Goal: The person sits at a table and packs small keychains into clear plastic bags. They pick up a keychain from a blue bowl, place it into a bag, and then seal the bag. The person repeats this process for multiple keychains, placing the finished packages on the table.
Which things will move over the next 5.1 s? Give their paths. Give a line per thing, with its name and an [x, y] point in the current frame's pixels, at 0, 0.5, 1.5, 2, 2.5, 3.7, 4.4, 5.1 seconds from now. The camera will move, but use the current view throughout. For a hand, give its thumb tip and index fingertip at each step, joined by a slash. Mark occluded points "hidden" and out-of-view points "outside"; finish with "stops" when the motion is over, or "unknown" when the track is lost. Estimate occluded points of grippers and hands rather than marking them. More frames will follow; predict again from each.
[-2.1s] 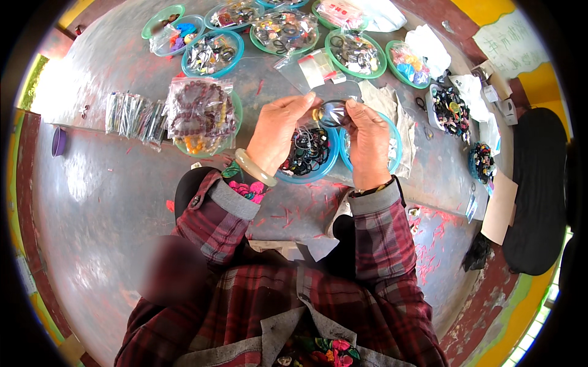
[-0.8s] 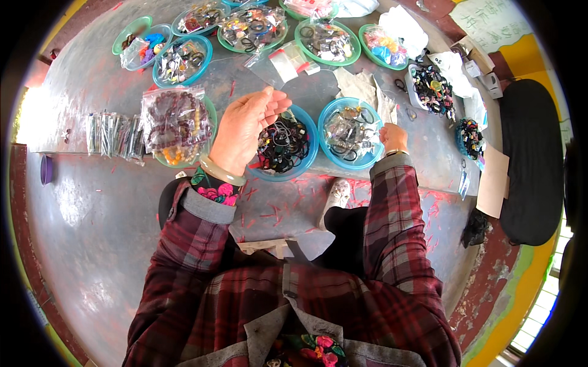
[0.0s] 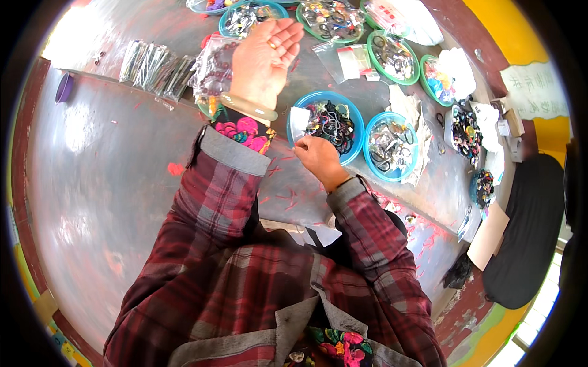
small clear zip bag with red strip: hidden [302, 121] [304, 121] [324, 115] [359, 115] [368, 101] [372, 96] [372, 87]
left hand: [271, 22]/[286, 23] [278, 27]/[294, 31] [296, 37]/[310, 43] [315, 42]/[327, 51] [352, 118]/[355, 107] [364, 87]/[366, 87] [363, 90]/[366, 91] [365, 89]/[365, 93]
right hand: [296, 147]/[303, 148] [294, 138]/[300, 141] [299, 137]/[301, 140] [331, 111]/[331, 112] [372, 118]/[366, 111] [375, 103]/[370, 103] [372, 105]/[371, 106] [375, 100]/[372, 102]

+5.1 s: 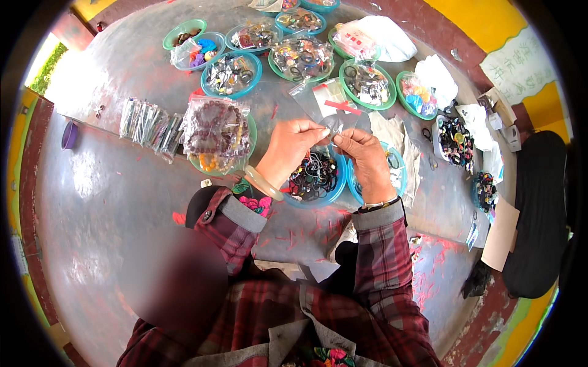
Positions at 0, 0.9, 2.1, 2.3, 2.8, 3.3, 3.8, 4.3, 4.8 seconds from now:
small clear zip bag with red strip: [334, 127] [333, 127] [337, 138] [336, 139] [340, 135] [330, 128] [333, 128] [331, 122] [330, 119]
right hand: [338, 138]/[337, 141] [339, 139]/[338, 141] [339, 139]/[344, 140] [338, 140]/[346, 142] [345, 136]/[349, 138] [337, 141]/[337, 142] [337, 139]/[336, 142] stops

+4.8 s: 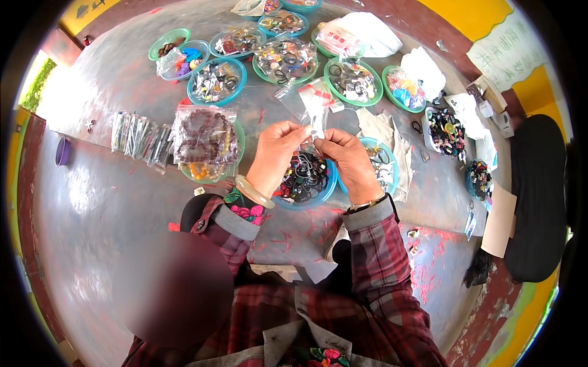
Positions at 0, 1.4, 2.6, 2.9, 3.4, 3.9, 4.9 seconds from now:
small clear zip bag with red strip: [314, 119] [318, 120] [324, 131] [324, 130] [322, 131] [325, 129] [326, 135]
left hand: [306, 130]/[309, 133] [310, 138]/[312, 133] [316, 140]/[320, 142] [315, 141]/[320, 140] [314, 139]/[316, 141] [311, 139]/[310, 139] [310, 137]/[311, 136]
right hand: [319, 141]/[317, 142] [322, 143]/[324, 147] [334, 135]/[331, 137] [332, 136]/[331, 137] [329, 137]/[328, 137] [347, 131]/[349, 122] [345, 132]/[339, 137]

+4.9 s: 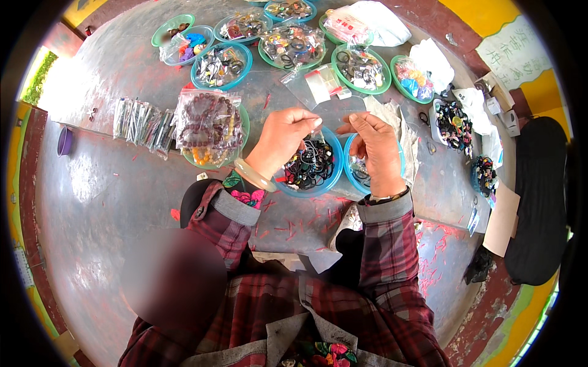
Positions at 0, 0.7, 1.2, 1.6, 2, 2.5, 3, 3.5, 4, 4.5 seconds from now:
small clear zip bag with red strip: [333, 120] [331, 123] [332, 118] [330, 119] [332, 115] [331, 123] [334, 124] [334, 127] [320, 119] [327, 125]
left hand: [316, 122]/[318, 121] [317, 120]/[320, 120] [315, 120]/[319, 120] [313, 120]/[316, 123] [313, 115]/[316, 117] [315, 117]/[323, 114] [319, 119]/[328, 117] [324, 121]/[335, 119] [306, 106]/[318, 107] [322, 128]/[322, 109]
right hand: [353, 118]/[346, 123] [354, 119]/[341, 122] [367, 111]/[351, 111] [365, 110]/[350, 111] [371, 109]/[356, 108] [355, 121]/[341, 121] [351, 119]/[336, 124] [347, 124]/[333, 130] [346, 124]/[338, 117] [334, 135]/[331, 130]

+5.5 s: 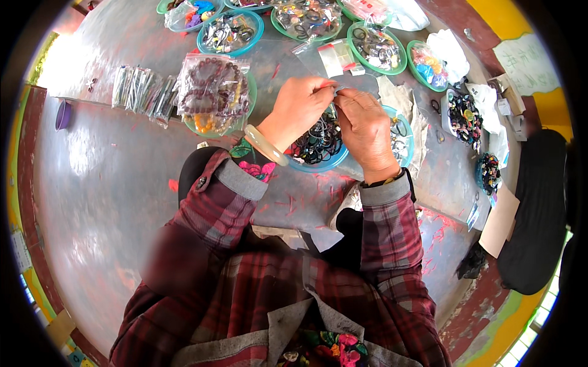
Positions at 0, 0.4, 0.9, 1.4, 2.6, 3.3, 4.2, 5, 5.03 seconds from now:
small clear zip bag with red strip: [332, 96] [314, 59] [311, 60] [308, 61] [329, 74] [350, 120] stops
left hand: [330, 88]/[330, 86] [297, 57]/[297, 56] [299, 59]/[298, 56] [300, 62]/[304, 62] [316, 73]/[314, 73] [343, 124]/[340, 122] [337, 125]/[335, 123] [337, 119]/[338, 117] [335, 118]/[337, 116]
right hand: [343, 107]/[340, 99] [353, 97]/[350, 87] [319, 110]/[318, 109] [303, 114]/[309, 112] [372, 101]/[370, 97] [371, 105]/[370, 92] [366, 113]/[361, 101] [365, 119]/[363, 109] [365, 120]/[363, 110]

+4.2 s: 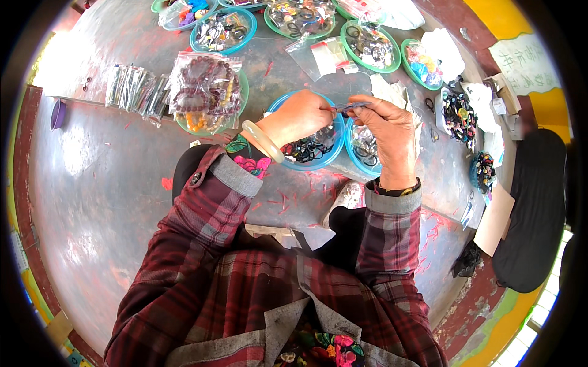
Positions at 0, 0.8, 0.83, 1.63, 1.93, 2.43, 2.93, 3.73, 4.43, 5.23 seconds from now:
small clear zip bag with red strip: [339, 114] [339, 114] [339, 114] [338, 122] [338, 122] [336, 117] [334, 118] [332, 101] [340, 99] [342, 97]
dark hair tie keychain with beads: [350, 107] [344, 113] [344, 113] [341, 119] [340, 118] [338, 114] [338, 118] [334, 113] [342, 113] [344, 109]
left hand: [327, 122]/[326, 120] [327, 116]/[328, 114] [326, 116]/[328, 114] [327, 118]/[332, 117] [328, 117]/[335, 115] [328, 110]/[333, 107] [330, 106]/[336, 107] [325, 83]/[338, 86] [328, 84]/[338, 88] [325, 81]/[334, 84]
right hand: [357, 110]/[352, 98] [356, 116]/[354, 106] [356, 117]/[353, 107] [351, 115]/[355, 113] [352, 115]/[355, 113] [351, 116]/[342, 106] [360, 112]/[345, 101] [341, 106]/[343, 100] [358, 96]/[349, 97] [354, 93]/[347, 96]

